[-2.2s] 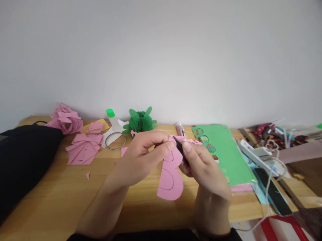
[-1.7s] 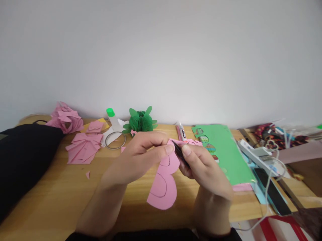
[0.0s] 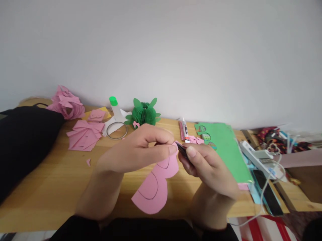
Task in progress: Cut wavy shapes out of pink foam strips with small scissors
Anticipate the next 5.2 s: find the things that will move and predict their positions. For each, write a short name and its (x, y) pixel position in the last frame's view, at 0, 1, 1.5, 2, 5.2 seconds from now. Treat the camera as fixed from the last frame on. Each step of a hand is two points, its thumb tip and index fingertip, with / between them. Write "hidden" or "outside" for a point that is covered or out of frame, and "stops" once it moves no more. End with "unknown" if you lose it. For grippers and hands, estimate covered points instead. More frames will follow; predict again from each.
small black thread-snip scissors: (184, 152) (225, 153) (221, 149) (235, 153) (197, 126)
pink B-shaped foam strip: (158, 177) (206, 157) (194, 147) (216, 139) hidden
left hand: (174, 147)/(150, 161) (222, 146)/(209, 148) (208, 140)/(206, 138) (218, 128)/(212, 138) unknown
right hand: (186, 147)/(192, 172) (229, 144)/(223, 163) (223, 139)/(219, 153) (222, 151)/(225, 158) (205, 117)/(189, 140)

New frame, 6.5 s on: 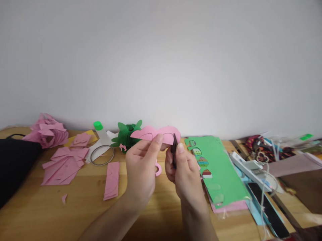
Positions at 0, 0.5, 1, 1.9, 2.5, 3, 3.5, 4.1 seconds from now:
pink B-shaped foam strip: (156, 135) (157, 136) (158, 135) (158, 133) (157, 129) (161, 126) (165, 126) (164, 126)
left hand: (161, 135)/(163, 144) (167, 138)/(164, 154) (167, 139)/(164, 151) (165, 137)/(161, 153) (161, 135)/(160, 146) (168, 138)/(167, 145) stops
right hand: (179, 142)/(170, 164) (180, 143)/(169, 164) (180, 142)/(170, 165) (177, 144)/(172, 168) stops

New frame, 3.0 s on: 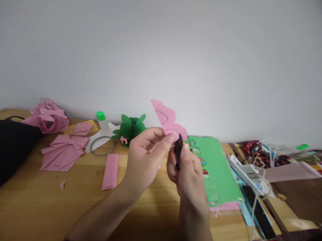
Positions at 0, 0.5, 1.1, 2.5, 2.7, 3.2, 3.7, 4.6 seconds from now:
pink B-shaped foam strip: (169, 123) (172, 123) (172, 122) (175, 122) (176, 123) (177, 123) (181, 125) (183, 127)

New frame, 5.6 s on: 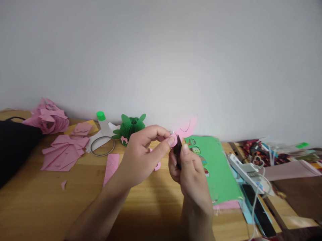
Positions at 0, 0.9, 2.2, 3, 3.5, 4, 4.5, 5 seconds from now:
small black thread-snip scissors: (178, 151) (177, 151) (176, 154) (207, 171) (213, 169) (215, 170) (226, 173) (217, 163)
pink B-shaped foam strip: (184, 130) (185, 133) (186, 142) (213, 157) (204, 161) (203, 164) (211, 165) (201, 171)
left hand: (173, 138)/(172, 144) (173, 138)/(172, 146) (170, 143)/(169, 153) (203, 160)/(201, 166) (205, 164)/(199, 166) (196, 156)/(194, 156) (212, 170)/(207, 175) (196, 159)/(191, 166)
right hand: (182, 144)/(174, 167) (180, 145)/(175, 169) (178, 146)/(178, 171) (210, 163)/(210, 185) (219, 163)/(208, 176) (206, 164)/(208, 170) (216, 168)/(215, 174) (204, 162)/(208, 171)

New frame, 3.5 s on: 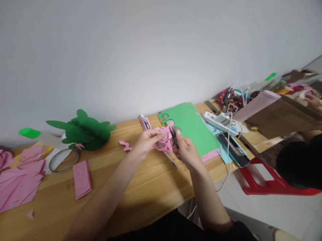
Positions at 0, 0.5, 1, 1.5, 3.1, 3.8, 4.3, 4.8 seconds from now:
small black thread-snip scissors: (174, 136) (183, 135) (184, 135) (154, 133) (102, 132) stops
pink B-shaped foam strip: (168, 132) (172, 134) (168, 134) (140, 148) (94, 112) (95, 113) (92, 115) (95, 116)
left hand: (168, 135)/(165, 138) (166, 129)/(166, 130) (169, 138)/(166, 145) (133, 137)/(132, 146) (75, 120)/(90, 123) (75, 122)/(92, 123) (75, 122)/(88, 124) (75, 123)/(90, 126)
right hand: (175, 129)/(174, 144) (173, 133)/(178, 138) (172, 135)/(176, 141) (140, 138)/(148, 145) (99, 129)/(103, 147) (99, 129)/(105, 147) (99, 129)/(107, 147) (98, 131)/(107, 149)

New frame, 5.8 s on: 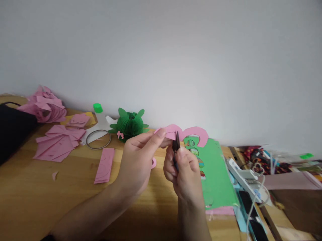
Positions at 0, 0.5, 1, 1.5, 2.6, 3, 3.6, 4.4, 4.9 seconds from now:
small black thread-snip scissors: (176, 147) (176, 147) (178, 147) (178, 149) (177, 149) (176, 150) (176, 151) (175, 152) (171, 156)
pink B-shaped foam strip: (183, 134) (182, 134) (183, 134) (184, 137) (182, 138) (181, 138) (177, 137) (176, 137) (167, 133)
left hand: (165, 129)/(171, 134) (165, 128)/(169, 137) (175, 135)/(175, 135) (172, 136)/(173, 141) (171, 133)/(171, 137) (169, 132)/(169, 139) (167, 131)/(167, 135) (167, 129)/(168, 133) (161, 124)/(159, 132)
right hand: (179, 148)/(170, 163) (179, 147)/(171, 164) (181, 145)/(172, 162) (181, 149)/(172, 165) (180, 148)/(173, 167) (179, 148)/(172, 167) (176, 150)/(172, 166) (175, 150)/(172, 165) (176, 154)/(163, 174)

